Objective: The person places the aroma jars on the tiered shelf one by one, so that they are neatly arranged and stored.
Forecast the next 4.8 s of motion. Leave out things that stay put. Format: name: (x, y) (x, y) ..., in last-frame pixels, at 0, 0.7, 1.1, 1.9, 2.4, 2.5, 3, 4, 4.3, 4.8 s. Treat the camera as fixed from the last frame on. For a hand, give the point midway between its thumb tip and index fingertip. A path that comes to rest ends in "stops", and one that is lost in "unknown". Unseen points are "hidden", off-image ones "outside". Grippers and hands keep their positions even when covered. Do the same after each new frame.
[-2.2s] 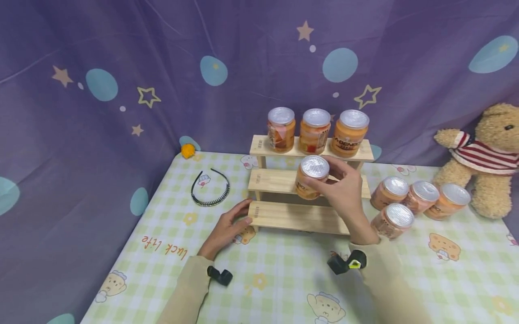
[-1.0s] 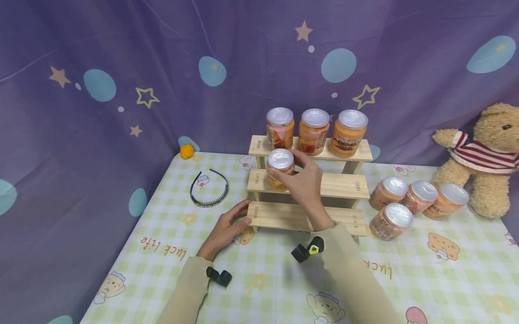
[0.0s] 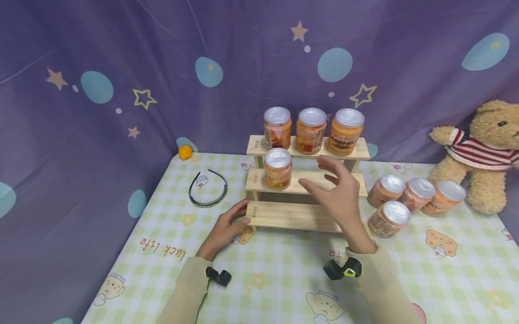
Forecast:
peach aroma jar with silver lid: (389, 219) (389, 219) (389, 219) (389, 218) (389, 219) (389, 219) (391, 219) (398, 208) (391, 202) (373, 191)
right hand: (304, 169) (367, 189) (393, 202) (390, 212) (388, 214) (389, 214) (392, 215) (399, 203) (392, 196) (373, 185)

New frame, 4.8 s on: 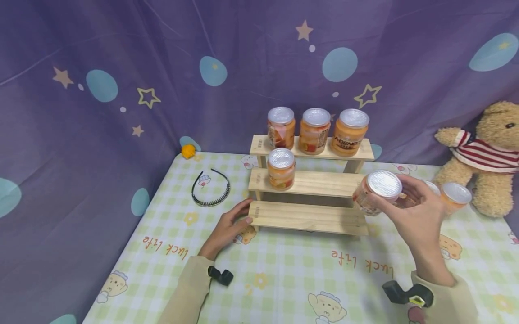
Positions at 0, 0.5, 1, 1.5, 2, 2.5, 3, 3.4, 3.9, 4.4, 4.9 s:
peach aroma jar with silver lid: (377, 193) (351, 182) (327, 172) (317, 170) stops
right hand: (377, 186) (349, 173) (324, 165) (312, 162) (311, 161) (313, 162) (338, 167) (363, 174) (396, 184) (424, 193) (450, 195)

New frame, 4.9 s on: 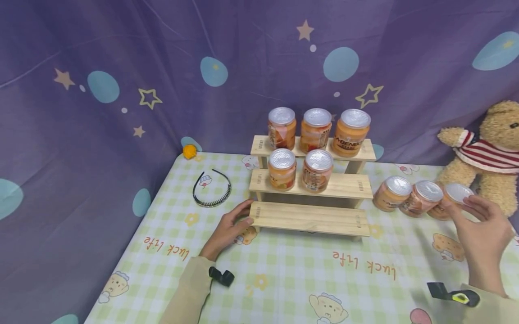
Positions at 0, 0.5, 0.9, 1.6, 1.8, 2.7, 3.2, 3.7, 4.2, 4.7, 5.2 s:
large orange aroma jar with silver lid: (450, 201) (450, 201) (450, 200) (451, 200) (452, 200) (465, 202) (477, 199) (478, 195) (462, 190) (434, 187) (409, 182)
right hand: (453, 196) (465, 198) (460, 199) (454, 194) (453, 194) (473, 196) (483, 191) (482, 184) (467, 179) (438, 177) (409, 173)

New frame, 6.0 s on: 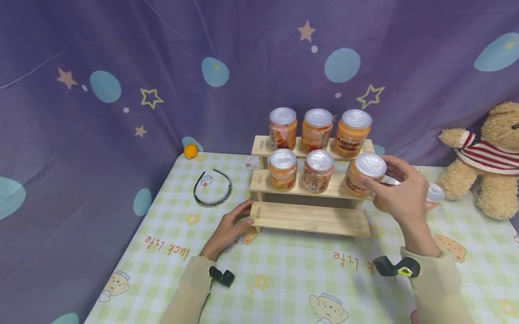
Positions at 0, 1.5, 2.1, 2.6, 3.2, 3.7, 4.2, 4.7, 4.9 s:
large orange aroma jar with silver lid: (364, 176) (353, 174) stops
right hand: (364, 168) (363, 163) (406, 164) (433, 174) (440, 186) (431, 192) (424, 190) stops

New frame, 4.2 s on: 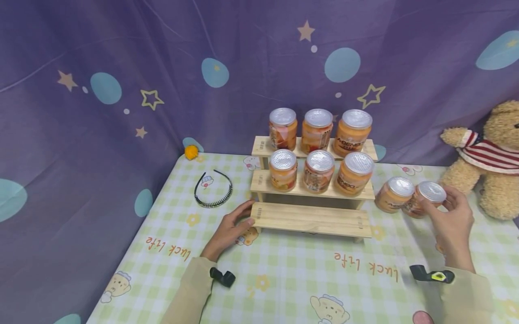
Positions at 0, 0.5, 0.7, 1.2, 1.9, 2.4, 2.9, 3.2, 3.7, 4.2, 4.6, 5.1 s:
peach aroma jar with silver lid: (424, 200) (424, 199) (424, 199) (429, 201) (446, 198) (445, 195) (414, 200) (384, 206) (341, 209) (307, 209) (292, 208) (286, 207)
right hand: (426, 191) (425, 191) (425, 191) (430, 193) (450, 189) (449, 186) (416, 193) (386, 200) (336, 204) (301, 204) (284, 204) (277, 203)

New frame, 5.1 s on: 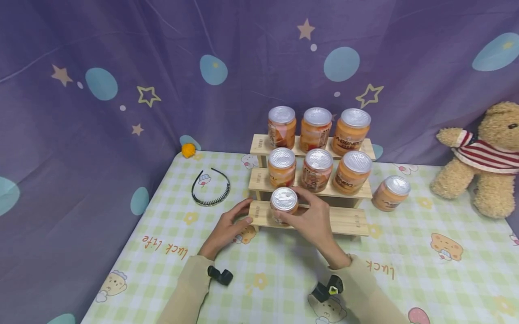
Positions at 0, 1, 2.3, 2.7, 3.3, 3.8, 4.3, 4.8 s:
orange aroma jar with silver lid: (390, 193) (390, 193) (390, 193) (390, 193) (394, 194) (395, 196) (407, 198) (416, 199)
right hand: (275, 201) (308, 209) (401, 190) (395, 189) (391, 186) (393, 188) (402, 189) (409, 191)

